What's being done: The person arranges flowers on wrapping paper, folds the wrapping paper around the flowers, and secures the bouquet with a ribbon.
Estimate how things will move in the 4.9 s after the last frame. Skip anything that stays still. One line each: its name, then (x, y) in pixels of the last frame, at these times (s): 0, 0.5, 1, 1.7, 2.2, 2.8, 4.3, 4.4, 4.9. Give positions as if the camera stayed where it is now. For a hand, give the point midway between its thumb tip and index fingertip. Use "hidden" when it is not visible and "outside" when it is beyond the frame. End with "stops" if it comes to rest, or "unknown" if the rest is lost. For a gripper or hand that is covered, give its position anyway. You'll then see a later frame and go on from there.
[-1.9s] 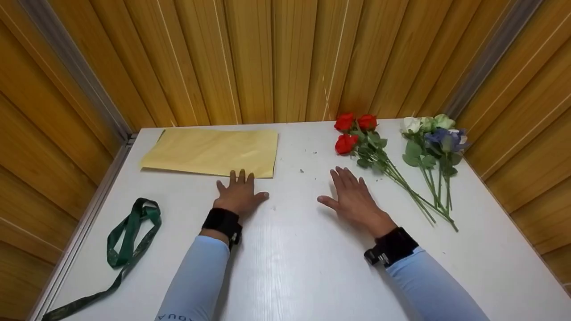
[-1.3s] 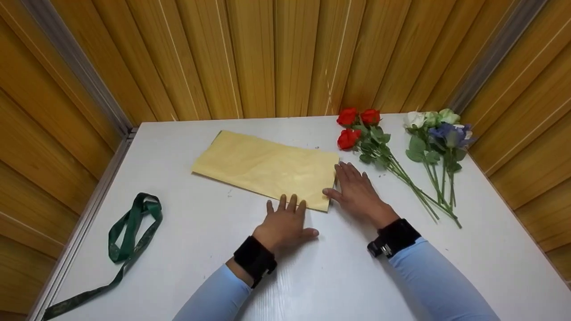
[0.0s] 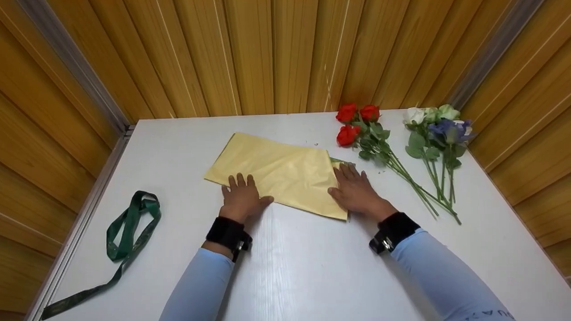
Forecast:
yellow and green wrapping paper: (281, 175) (299, 170) (292, 165) (279, 197) (281, 199) (291, 198) stops
left hand: (266, 189) (283, 184) (252, 154) (193, 160) (229, 200) (244, 209) stops
right hand: (338, 181) (349, 172) (336, 187) (329, 215) (348, 207) (354, 207) stops

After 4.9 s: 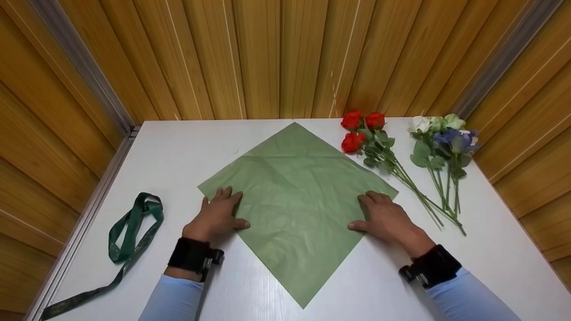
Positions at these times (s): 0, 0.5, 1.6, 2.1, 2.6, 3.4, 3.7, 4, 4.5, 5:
red rose: (389, 152) (389, 152) (391, 150) (383, 128) (301, 138) (274, 140) (266, 142) (270, 148) (274, 151) (276, 151)
right hand: (360, 213) (377, 197) (423, 188) (403, 172) (317, 185) (299, 193) (320, 198) (323, 199) (322, 200) (320, 203)

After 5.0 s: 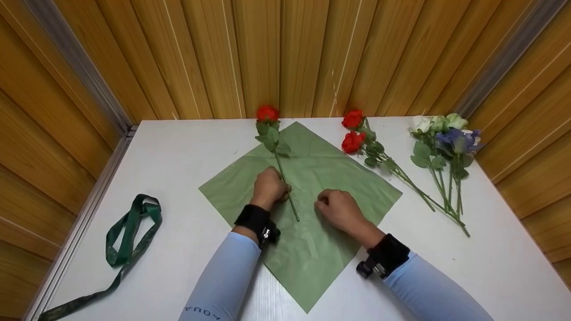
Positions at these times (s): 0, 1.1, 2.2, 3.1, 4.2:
red rose: (383, 164) (383, 164) (382, 165) (377, 146) (327, 153)
left hand: (288, 190) (278, 204) (278, 209) (278, 207) (288, 209)
right hand: (321, 204) (365, 187) (424, 195) (403, 174) (336, 181)

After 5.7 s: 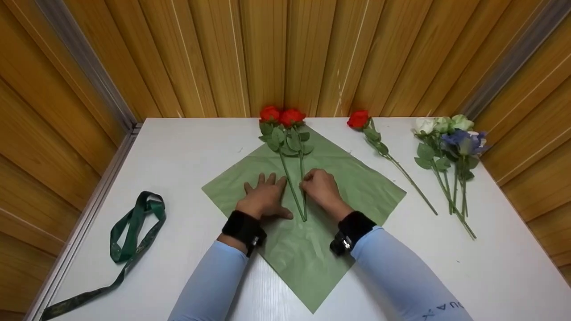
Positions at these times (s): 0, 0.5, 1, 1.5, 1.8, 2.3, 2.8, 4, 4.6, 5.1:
red rose: (385, 152) (385, 152) (385, 152) (385, 152) (385, 152) (385, 153) (384, 153) (316, 151) (307, 153) (307, 153)
right hand: (307, 185) (304, 187) (326, 184) (379, 178) (408, 181) (425, 190) (417, 187) (320, 189) (313, 192) (311, 189)

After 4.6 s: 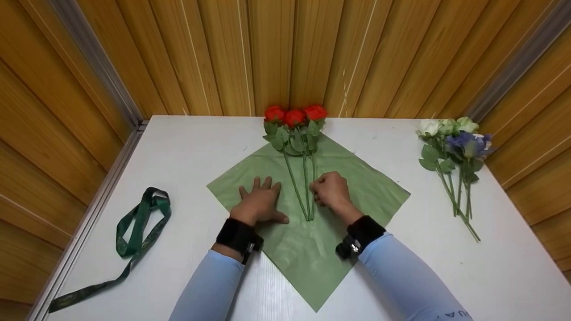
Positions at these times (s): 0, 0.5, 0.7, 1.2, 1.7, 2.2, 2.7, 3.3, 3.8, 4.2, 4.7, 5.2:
white rose: (437, 168) (437, 168) (437, 168) (437, 168) (437, 168) (437, 168) (437, 168) (437, 168) (437, 168) (434, 167) (423, 164) (420, 163)
right hand: (317, 192) (315, 188) (315, 188) (318, 187) (329, 181) (350, 182) (380, 181) (430, 187) (445, 195) (447, 195) (438, 195) (433, 193)

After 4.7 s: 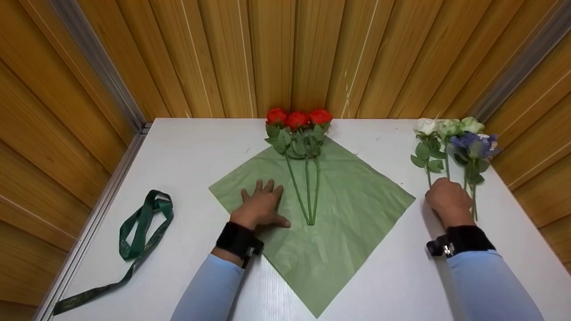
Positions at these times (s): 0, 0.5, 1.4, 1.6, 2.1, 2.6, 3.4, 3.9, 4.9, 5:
white rose: (427, 166) (424, 165) (338, 154) (333, 155) (329, 157) stops
right hand: (443, 197) (437, 195) (345, 183) (338, 184) (333, 191) (328, 190) (352, 186) (409, 183) (452, 201) (448, 201)

